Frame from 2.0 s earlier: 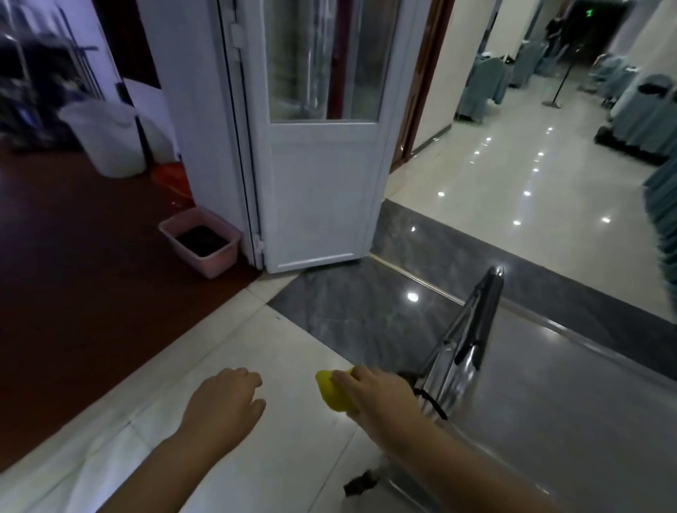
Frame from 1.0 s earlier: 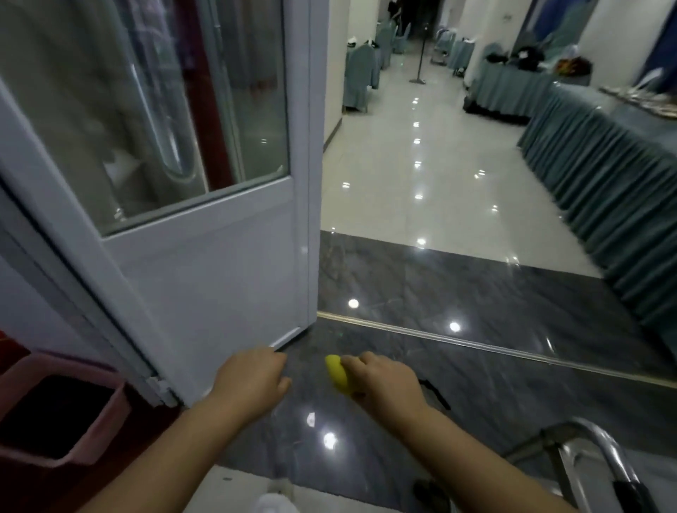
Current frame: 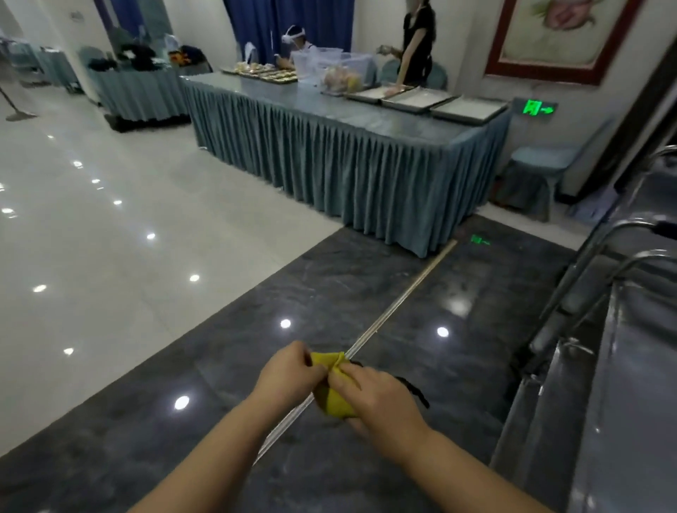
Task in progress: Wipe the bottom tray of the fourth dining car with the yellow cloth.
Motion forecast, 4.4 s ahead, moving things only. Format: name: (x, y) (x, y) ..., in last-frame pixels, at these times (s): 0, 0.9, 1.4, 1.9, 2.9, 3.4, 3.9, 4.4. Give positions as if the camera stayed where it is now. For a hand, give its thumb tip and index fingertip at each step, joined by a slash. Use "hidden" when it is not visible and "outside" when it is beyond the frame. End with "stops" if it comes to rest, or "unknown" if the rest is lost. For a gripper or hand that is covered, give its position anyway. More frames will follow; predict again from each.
yellow cloth with black trim: (332, 383) (476, 271) (556, 278) (555, 300) (577, 353) (588, 364) (611, 398) (558, 363)
left hand: (325, 366)/(312, 368) (471, 255)/(478, 248) (552, 263)/(559, 263) (567, 274)/(567, 276) (549, 331)/(556, 338) (544, 338)/(554, 347) (545, 338)/(553, 347) (550, 342)/(548, 344)
right hand: (350, 450)/(327, 383) (465, 278)/(516, 290) (551, 285)/(556, 276) (558, 303)/(560, 295) (573, 341)/(585, 351) (582, 356)/(600, 357) (603, 387)/(626, 394) (548, 356)/(568, 364)

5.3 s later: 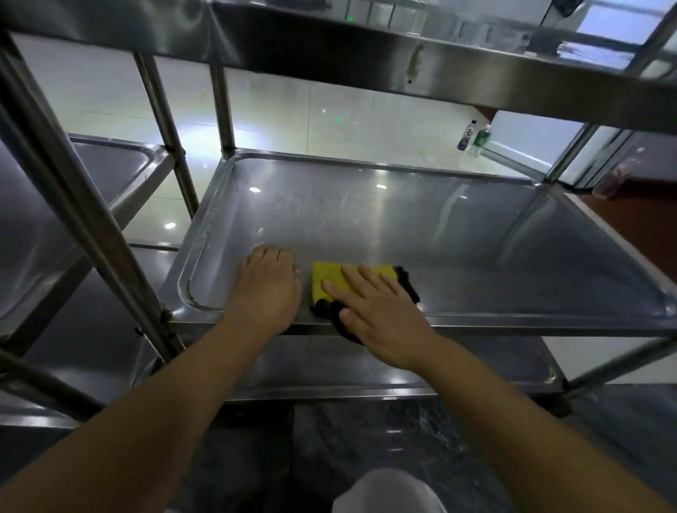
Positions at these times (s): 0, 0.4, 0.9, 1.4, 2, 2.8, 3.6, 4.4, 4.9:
yellow cloth with black trim: (358, 289) (495, 287) (368, 309) (483, 319) (578, 316) (539, 284) (475, 263) (530, 268) (598, 236)
left hand: (295, 269)/(285, 275) (293, 271)/(289, 271) (284, 281)/(283, 268) (287, 279)/(282, 273) (444, 278)/(430, 270) (446, 289)/(432, 258) (445, 289)/(429, 256) (498, 281)/(482, 250) (499, 282)/(489, 264)
right hand: (334, 309)/(321, 277) (473, 289)/(473, 266) (338, 332)/(340, 300) (456, 342)/(452, 303) (562, 339)/(549, 307) (521, 294)/(510, 262) (458, 277)/(446, 246) (515, 278)/(502, 249) (577, 241)/(572, 221)

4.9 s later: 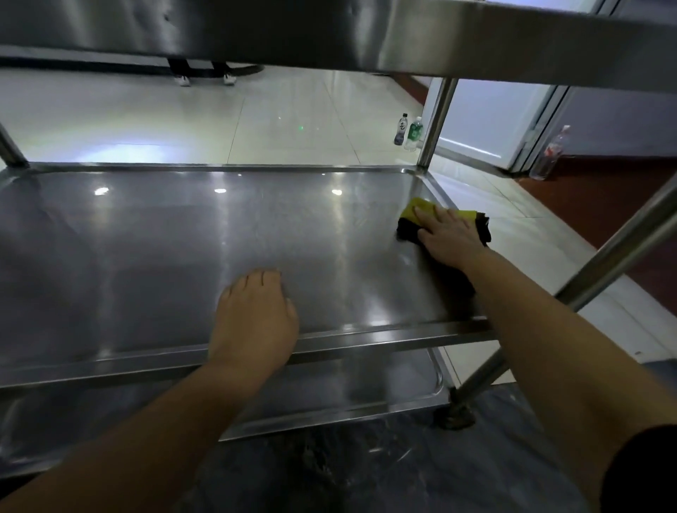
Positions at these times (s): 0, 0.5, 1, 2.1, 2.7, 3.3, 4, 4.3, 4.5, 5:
yellow cloth with black trim: (441, 222) (485, 319) (430, 225) (419, 331) (468, 314) (479, 315) (172, 335) outside outside (55, 350)
left hand: (280, 295)/(277, 273) (279, 303)/(277, 293) (284, 294)/(282, 287) (278, 301)/(276, 296) (276, 297)/(278, 292) (278, 296)/(278, 291) outside outside outside outside
right hand: (418, 230)/(416, 207) (476, 337)/(444, 298) (407, 232)/(404, 208) (432, 364)/(399, 344) (427, 331)/(439, 318) (454, 363)/(454, 309) (158, 400)/(135, 341) outside outside (55, 421)/(18, 357)

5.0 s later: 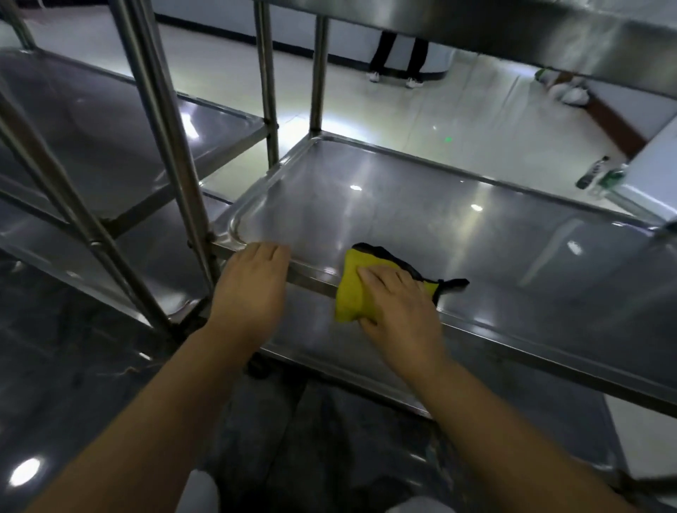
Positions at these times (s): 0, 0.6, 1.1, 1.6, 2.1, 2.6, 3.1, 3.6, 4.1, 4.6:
yellow cloth with black trim: (381, 283) (339, 261) (314, 229) (492, 273) (293, 199) (389, 218) outside (559, 297) outside (595, 349)
left hand: (270, 281)/(277, 267) (238, 277)/(251, 260) (239, 274)/(249, 253) (304, 273)/(312, 255) (241, 260)/(242, 250) (338, 268)/(340, 258) (495, 305)/(490, 298) (491, 293)/(503, 272) (494, 297)/(504, 270) (488, 297)/(499, 273)
right hand: (363, 331)/(362, 278) (311, 278)/(319, 238) (280, 234)/(296, 205) (456, 273)/(473, 248) (254, 204)/(268, 180) (355, 220)/(368, 195) (639, 304)/(661, 288) (522, 298)/(527, 264) outside (551, 361)/(556, 315)

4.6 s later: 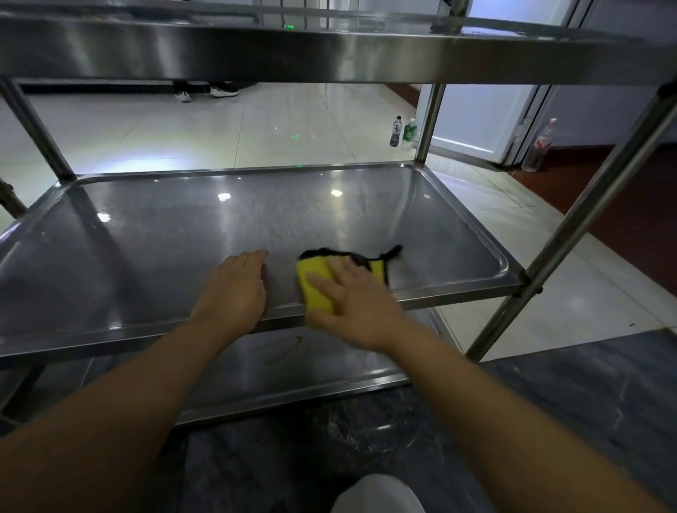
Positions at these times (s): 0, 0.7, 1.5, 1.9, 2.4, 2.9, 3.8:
yellow cloth with black trim: (341, 282) (437, 232) (406, 205) (331, 201) (69, 222) (173, 228) outside
left hand: (256, 277)/(261, 251) (260, 277)/(269, 260) (273, 275)/(269, 266) (203, 273)/(208, 266) outside (92, 302)/(87, 278) outside
right hand: (309, 310)/(310, 268) (401, 237)/(412, 214) (381, 209)/(391, 192) (298, 207)/(319, 190) (13, 240)/(40, 210) (140, 244)/(152, 215) outside

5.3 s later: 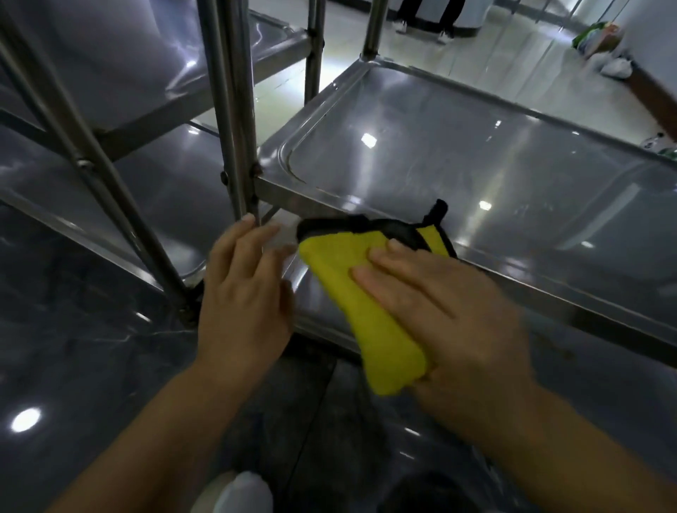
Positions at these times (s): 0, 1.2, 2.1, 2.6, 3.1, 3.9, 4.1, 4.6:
yellow cloth with black trim: (376, 291) (334, 233) (365, 241) (369, 330) (404, 255) (437, 269) (447, 275) (363, 335)
left hand: (283, 280)/(288, 249) (281, 358)/(294, 336) (275, 354)/(292, 327) (287, 355)/(301, 327) (310, 360)/(321, 332) (316, 381)/(337, 340) (309, 380)/(339, 340) (284, 352)/(297, 329)
right hand: (372, 324)/(366, 262) (313, 237)/(320, 220) (342, 246)/(348, 231) (346, 340)/(356, 310) (384, 258)/(395, 240) (415, 270)/(425, 253) (424, 272)/(438, 258) (337, 361)/(340, 326)

